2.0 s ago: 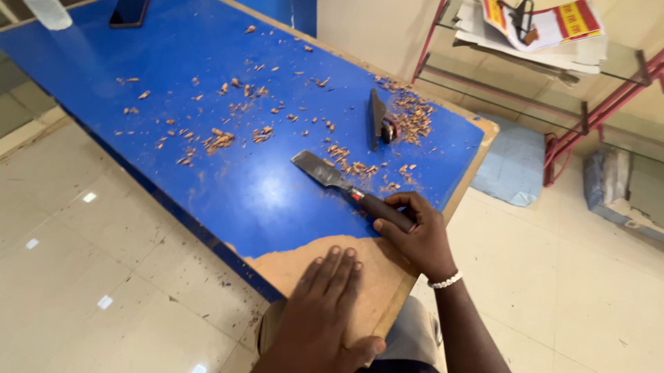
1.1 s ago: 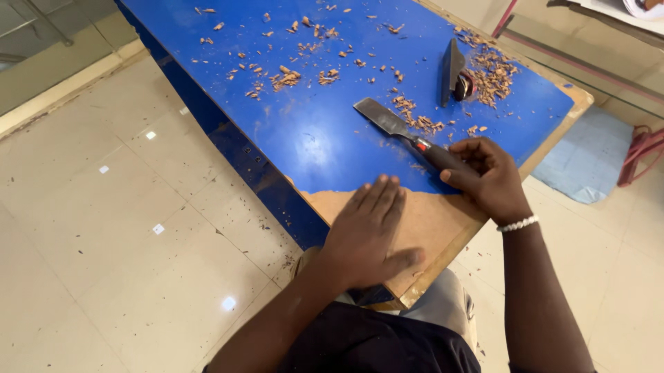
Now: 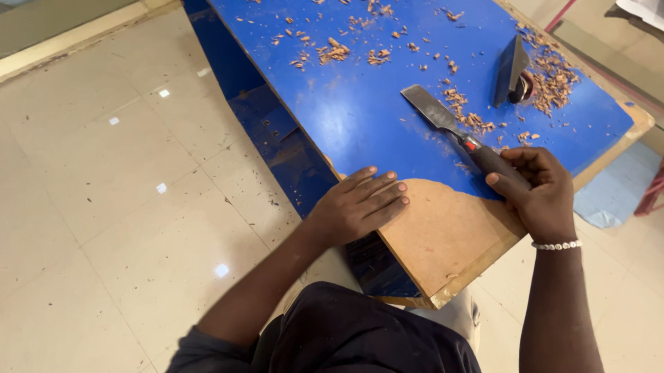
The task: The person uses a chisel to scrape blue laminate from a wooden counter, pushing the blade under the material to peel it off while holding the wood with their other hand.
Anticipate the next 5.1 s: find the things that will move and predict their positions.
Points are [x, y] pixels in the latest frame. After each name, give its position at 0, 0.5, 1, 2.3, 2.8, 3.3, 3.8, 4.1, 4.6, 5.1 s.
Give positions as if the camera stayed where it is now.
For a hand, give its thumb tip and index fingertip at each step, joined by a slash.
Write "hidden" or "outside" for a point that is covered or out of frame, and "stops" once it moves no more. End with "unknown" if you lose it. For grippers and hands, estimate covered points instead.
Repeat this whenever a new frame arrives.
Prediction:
left hand: [388, 209]/[403, 200] [302, 160]/[351, 153] [302, 127]/[306, 137] [394, 104]/[353, 63] [401, 115]/[362, 74] [401, 117]/[361, 74] [398, 125]/[365, 87] [390, 118]/[366, 90] [388, 118]/[368, 89] [388, 118]/[364, 70]
right hand: [490, 178]/[505, 158] [488, 179]/[503, 155] [491, 178]/[501, 158] [489, 174]/[501, 159] [489, 172]/[503, 154] [489, 167]/[500, 149] [485, 173]/[499, 150] [488, 169]/[499, 150] [489, 162]/[502, 146] [483, 163]/[496, 144]

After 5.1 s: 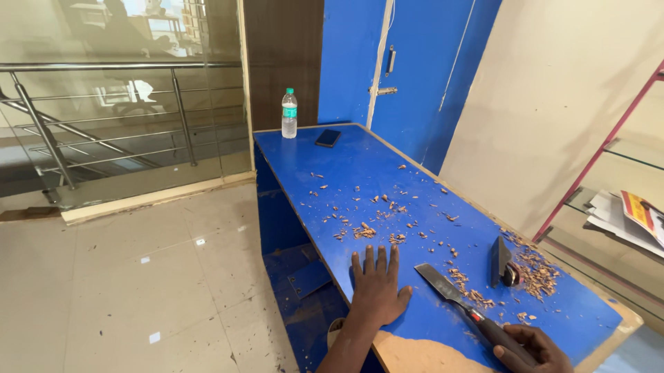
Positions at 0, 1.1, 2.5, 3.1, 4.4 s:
wide chisel with black handle: [471, 312] [485, 310] stops
left hand: [410, 287]/[393, 250] [419, 306]/[406, 275] [424, 305]/[409, 275] [423, 305]/[408, 278] [433, 318]/[414, 278]
right hand: [499, 346]/[509, 329] [517, 361]/[524, 335] [516, 353]/[527, 334] stops

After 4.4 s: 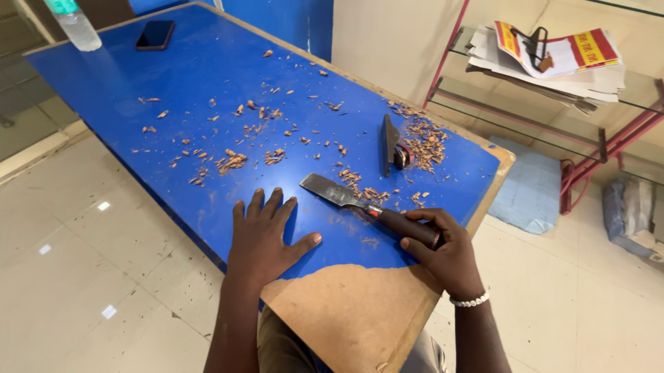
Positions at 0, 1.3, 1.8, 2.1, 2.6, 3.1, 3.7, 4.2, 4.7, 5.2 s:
left hand: [320, 239]/[291, 200] outside/[389, 268] [404, 365]/[392, 269] [409, 347]/[394, 272] [416, 354]/[402, 266] [415, 362]/[397, 261] [405, 349]/[387, 267] [308, 222]/[276, 181] [296, 212]/[263, 178] [309, 242]/[277, 187]

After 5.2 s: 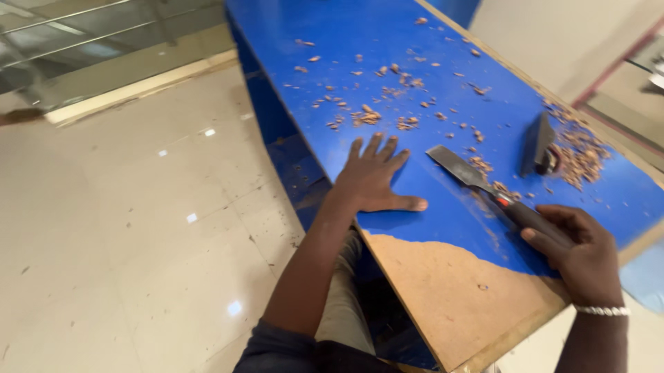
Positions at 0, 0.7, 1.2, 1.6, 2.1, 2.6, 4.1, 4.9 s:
wide chisel with black handle: [498, 197] [499, 199] [498, 205] [497, 201] [505, 197] [509, 202] [513, 203] [508, 203]
left hand: [423, 210]/[404, 149] [426, 201]/[406, 152] [427, 208]/[405, 152] [424, 200]/[404, 154] [417, 181]/[402, 151] [412, 184]/[399, 155] [453, 233]/[442, 179] [454, 238]/[439, 181]
right hand: [524, 234]/[538, 211] [525, 239]/[540, 216] [529, 246]/[539, 225] [526, 239]/[535, 219] [531, 237]/[543, 215] [533, 241]/[542, 220] [535, 245]/[546, 221] [530, 240]/[540, 221]

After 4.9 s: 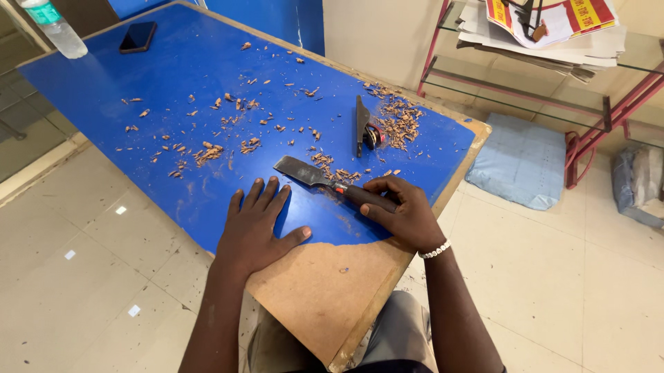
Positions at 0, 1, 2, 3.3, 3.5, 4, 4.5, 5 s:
wide chisel with black handle: [335, 186] [332, 186] [335, 186] [339, 182] [338, 182] [341, 180] [340, 180] [350, 176]
left hand: [310, 234]/[284, 187] [314, 251]/[287, 195] [310, 246]/[284, 200] [309, 244]/[286, 197] [310, 244]/[286, 197] [311, 245]/[291, 197] [311, 244]/[292, 197] [304, 241]/[293, 197]
right hand: [362, 211]/[367, 190] [363, 209]/[367, 189] [366, 210]/[369, 189] [369, 205]/[373, 185] [370, 204]/[374, 184] [374, 203]/[378, 182] [372, 202]/[376, 182] [381, 196]/[387, 179]

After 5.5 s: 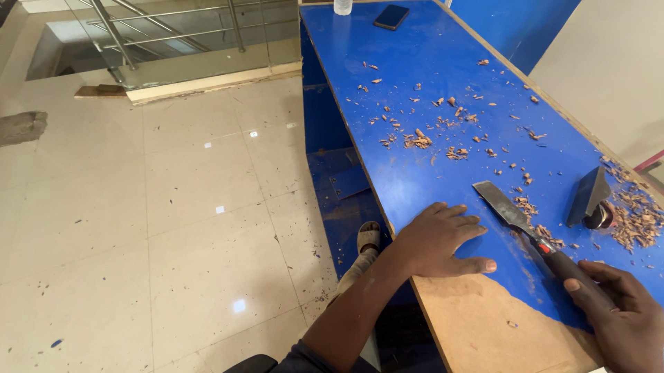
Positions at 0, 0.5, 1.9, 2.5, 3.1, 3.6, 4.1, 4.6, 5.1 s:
wide chisel with black handle: [538, 242] [537, 243] [537, 250] [543, 249] [561, 254] [575, 259] [574, 258] [582, 258] [572, 255]
left hand: [490, 273]/[480, 229] [490, 268]/[477, 229] [478, 267]/[475, 229] [377, 200]/[366, 179] [395, 250]/[410, 234] [357, 195]/[382, 201] [368, 194]/[383, 194] [364, 194]/[378, 189] [375, 202]/[387, 202]
right hand: [570, 283]/[584, 271] [570, 287]/[581, 274] [563, 292]/[579, 277] [573, 295]/[592, 282] [593, 304]/[610, 292] [607, 307]/[626, 292] [596, 306]/[620, 293] [603, 303]/[632, 289] [594, 298]/[614, 282]

